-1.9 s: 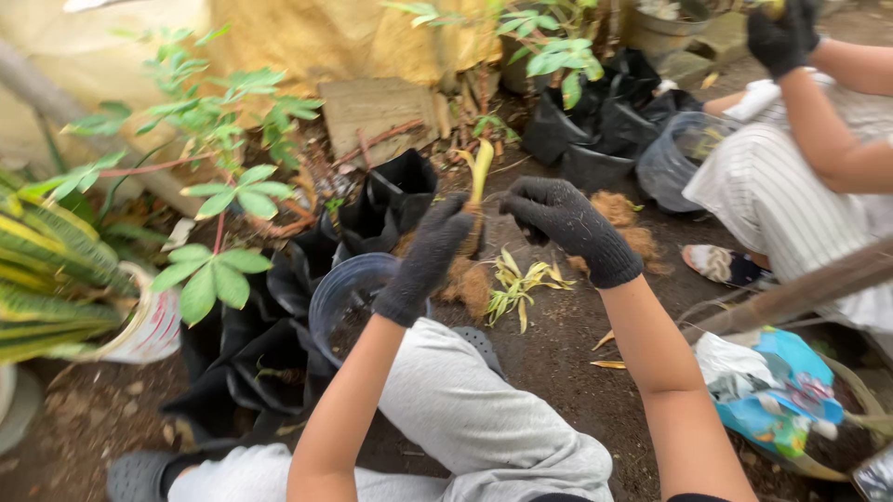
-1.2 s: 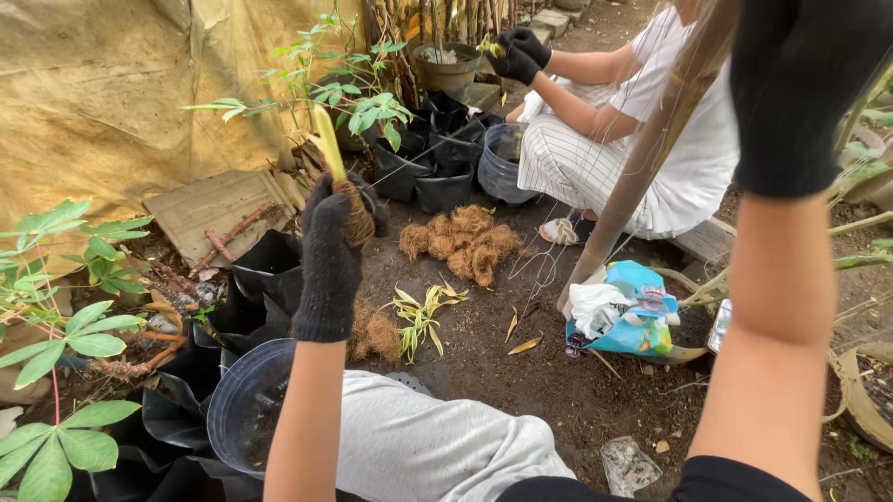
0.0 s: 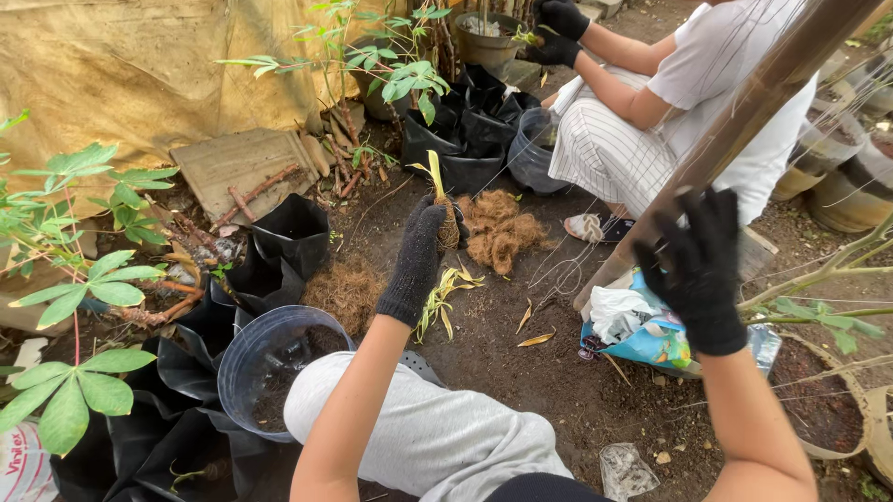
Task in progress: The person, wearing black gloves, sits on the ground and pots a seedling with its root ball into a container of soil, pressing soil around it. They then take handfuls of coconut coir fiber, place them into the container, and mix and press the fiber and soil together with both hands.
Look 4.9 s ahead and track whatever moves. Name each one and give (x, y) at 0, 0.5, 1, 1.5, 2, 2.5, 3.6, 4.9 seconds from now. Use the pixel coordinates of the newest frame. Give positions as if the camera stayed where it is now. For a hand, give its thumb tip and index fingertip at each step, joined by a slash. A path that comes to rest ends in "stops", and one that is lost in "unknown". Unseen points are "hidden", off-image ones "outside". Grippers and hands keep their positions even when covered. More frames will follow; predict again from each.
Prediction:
seedling with coir-wrapped root ball: (445, 215) (343, 247) (200, 359) (219, 366) (223, 372) (219, 342) (169, 356) (174, 331)
left hand: (441, 209)/(451, 206) (327, 237)/(342, 231) (176, 342)/(186, 339) (207, 346)/(215, 356) (214, 355)/(218, 356) (210, 321)/(225, 324) (150, 367)/(143, 350) (134, 354)/(122, 328)
right hand: (640, 239)/(665, 211) (436, 313)/(427, 310) (305, 260)/(285, 259) (312, 269)/(309, 268) (310, 284)/(317, 283) (252, 304)/(230, 305) (144, 379)/(134, 369) (190, 314)/(179, 327)

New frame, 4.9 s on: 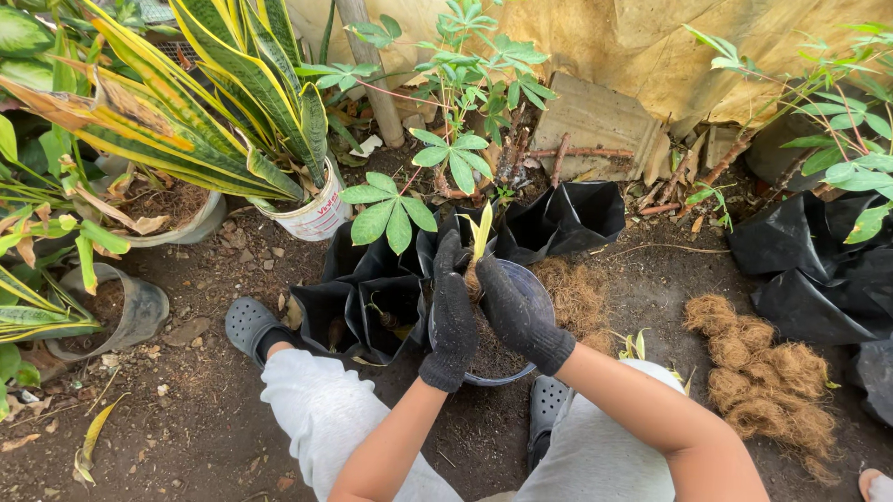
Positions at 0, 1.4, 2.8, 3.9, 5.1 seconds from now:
seedling with coir-wrapped root ball: (474, 268) (427, 261) (464, 278) (476, 269) (470, 264)
left hand: (447, 273)/(452, 239) (418, 265)/(440, 251) (449, 268)/(465, 260) (433, 276)/(443, 248) (449, 273)/(459, 240)
right hand: (491, 262)/(474, 259) (447, 301)/(440, 262) (469, 279)/(460, 243) (449, 280)/(462, 264) (468, 288)/(459, 259)

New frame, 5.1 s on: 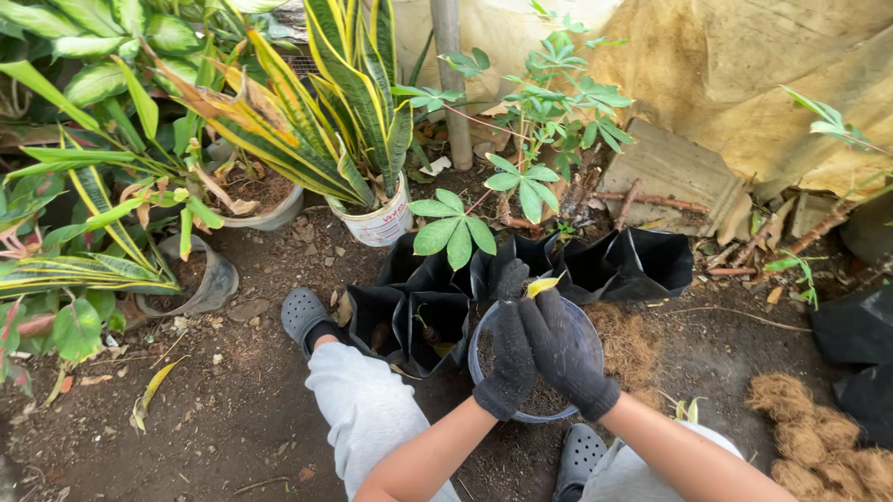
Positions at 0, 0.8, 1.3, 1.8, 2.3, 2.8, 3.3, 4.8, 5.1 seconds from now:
seedling with coir-wrapped root ball: (532, 296) (528, 299) (519, 293) (535, 300) (518, 328) (504, 318) (484, 325) (517, 387) (508, 373)
left hand: (510, 301)/(523, 270) (517, 299)/(529, 285) (511, 295)/(501, 263) (522, 301)/(530, 287) (508, 326)/(525, 322) (453, 326)/(468, 308) (458, 323)/(466, 292) (502, 371)/(520, 362) (472, 357)/(510, 346)
right hand: (526, 319)/(521, 289) (532, 309)/(528, 294) (526, 332)/(523, 300) (519, 305)/(511, 307) (496, 333)/(494, 334) (513, 291)/(496, 305) (490, 324)/(478, 312) (525, 373)/(519, 367) (556, 374)/(537, 347)

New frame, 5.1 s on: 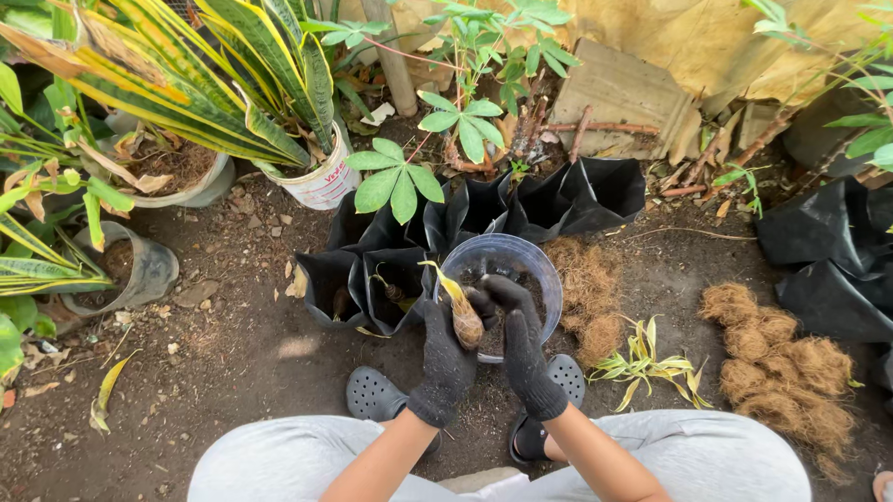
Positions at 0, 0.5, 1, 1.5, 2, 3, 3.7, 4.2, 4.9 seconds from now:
seedling with coir-wrapped root ball: (465, 317) (457, 299) (457, 317) (457, 310) (440, 310) (373, 280) (343, 203) (330, 238) hidden
left hand: (429, 305)/(466, 289) (444, 314)/(448, 294) (444, 317)/(449, 296) (457, 316)/(460, 304) (446, 310)/(451, 304) (376, 274)/(385, 268) (334, 251)/(335, 246) (416, 269)/(412, 243) (522, 279)/(521, 234)
right hand: (509, 311)/(490, 286) (451, 354)/(465, 298) (466, 342)/(463, 303) (463, 332)/(465, 309) (468, 332)/(468, 310) (394, 305)/(391, 276) (339, 211)/(345, 196) (420, 267)/(420, 241) (528, 282)/(556, 237)

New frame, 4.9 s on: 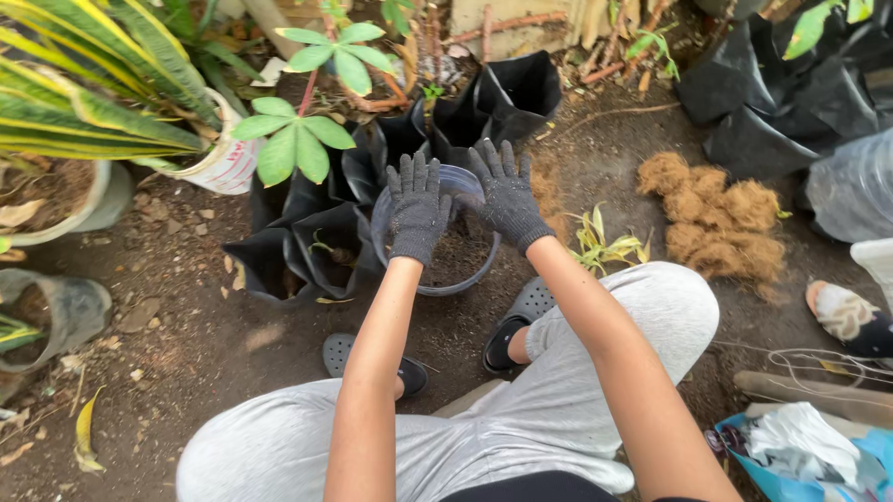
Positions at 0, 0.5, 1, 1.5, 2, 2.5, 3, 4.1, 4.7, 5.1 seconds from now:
clump of brown coconut coir fiber: (546, 238) (546, 238) (536, 220) (543, 181) (525, 235) (483, 183) (446, 190) (429, 168) (424, 196) (405, 182)
left hand: (452, 194)/(437, 148) (566, 222)/(567, 187) (533, 194)/(537, 196) (545, 174)/(535, 163) (501, 188)/(529, 189) (485, 190)/(471, 167) (457, 205)/(429, 181) (397, 141)/(411, 132) (414, 182)/(399, 156) (386, 169)/(376, 151)
right hand: (456, 194)/(470, 141) (558, 214)/(555, 195) (544, 197)/(542, 181) (572, 158)/(572, 141) (559, 183)/(540, 186) (511, 197)/(508, 188) (461, 193)/(454, 177) (426, 121)/(415, 135) (433, 192)/(418, 165) (426, 167)/(420, 151)

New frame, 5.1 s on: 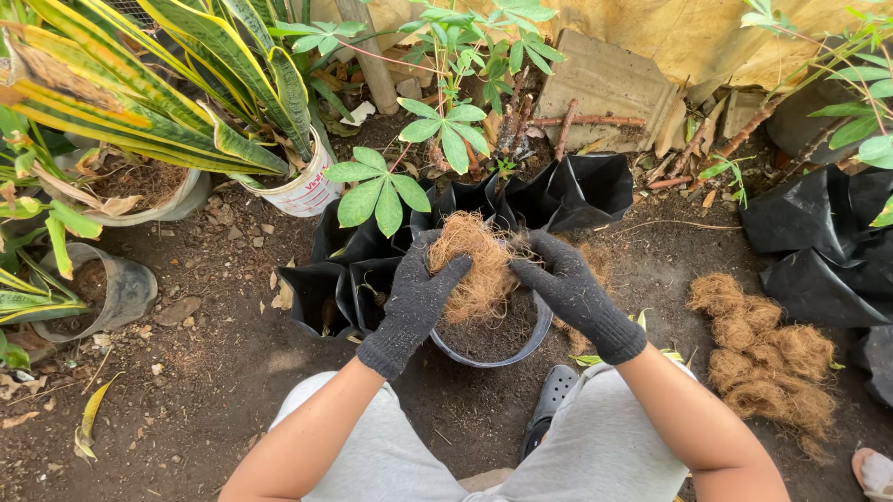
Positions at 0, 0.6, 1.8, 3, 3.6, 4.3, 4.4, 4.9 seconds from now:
clump of brown coconut coir fiber: (473, 265) (474, 273) (464, 274) (460, 239) (465, 255) (475, 257) (475, 258) (471, 265)
left hand: (468, 263)/(460, 240) (479, 283)/(474, 254) (465, 273)/(454, 238) (458, 261)/(434, 216) (444, 219)/(445, 206) (449, 218)/(458, 211) (447, 218)/(456, 206) (459, 224)/(455, 222)
right hand: (508, 270)/(503, 251) (488, 284)/(477, 266) (473, 288)/(467, 266) (492, 251)/(495, 240) (476, 223)/(474, 214) (484, 217)/(481, 221) (488, 216)/(485, 220) (481, 228)/(480, 222)

